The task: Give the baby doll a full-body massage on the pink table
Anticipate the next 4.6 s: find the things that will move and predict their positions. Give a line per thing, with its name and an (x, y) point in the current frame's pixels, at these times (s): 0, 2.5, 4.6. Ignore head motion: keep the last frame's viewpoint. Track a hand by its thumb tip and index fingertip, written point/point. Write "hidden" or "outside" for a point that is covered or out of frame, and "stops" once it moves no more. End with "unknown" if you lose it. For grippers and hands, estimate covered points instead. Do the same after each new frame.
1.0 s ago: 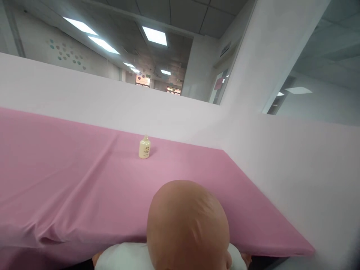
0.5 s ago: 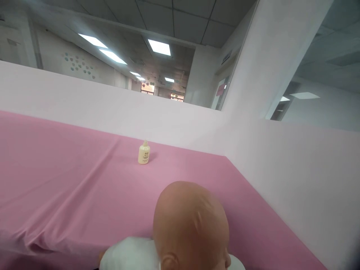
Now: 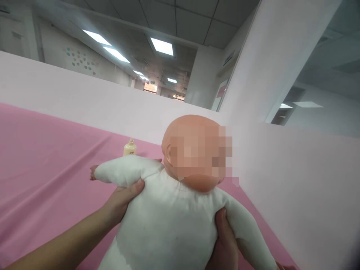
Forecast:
baby doll with white cloth body: (170, 229) (158, 183) (158, 185)
left hand: (146, 177)/(153, 173) (155, 167)/(157, 173) (155, 169)/(157, 173)
right hand: (216, 204)/(197, 196) (174, 170)/(167, 172) (172, 172)/(167, 172)

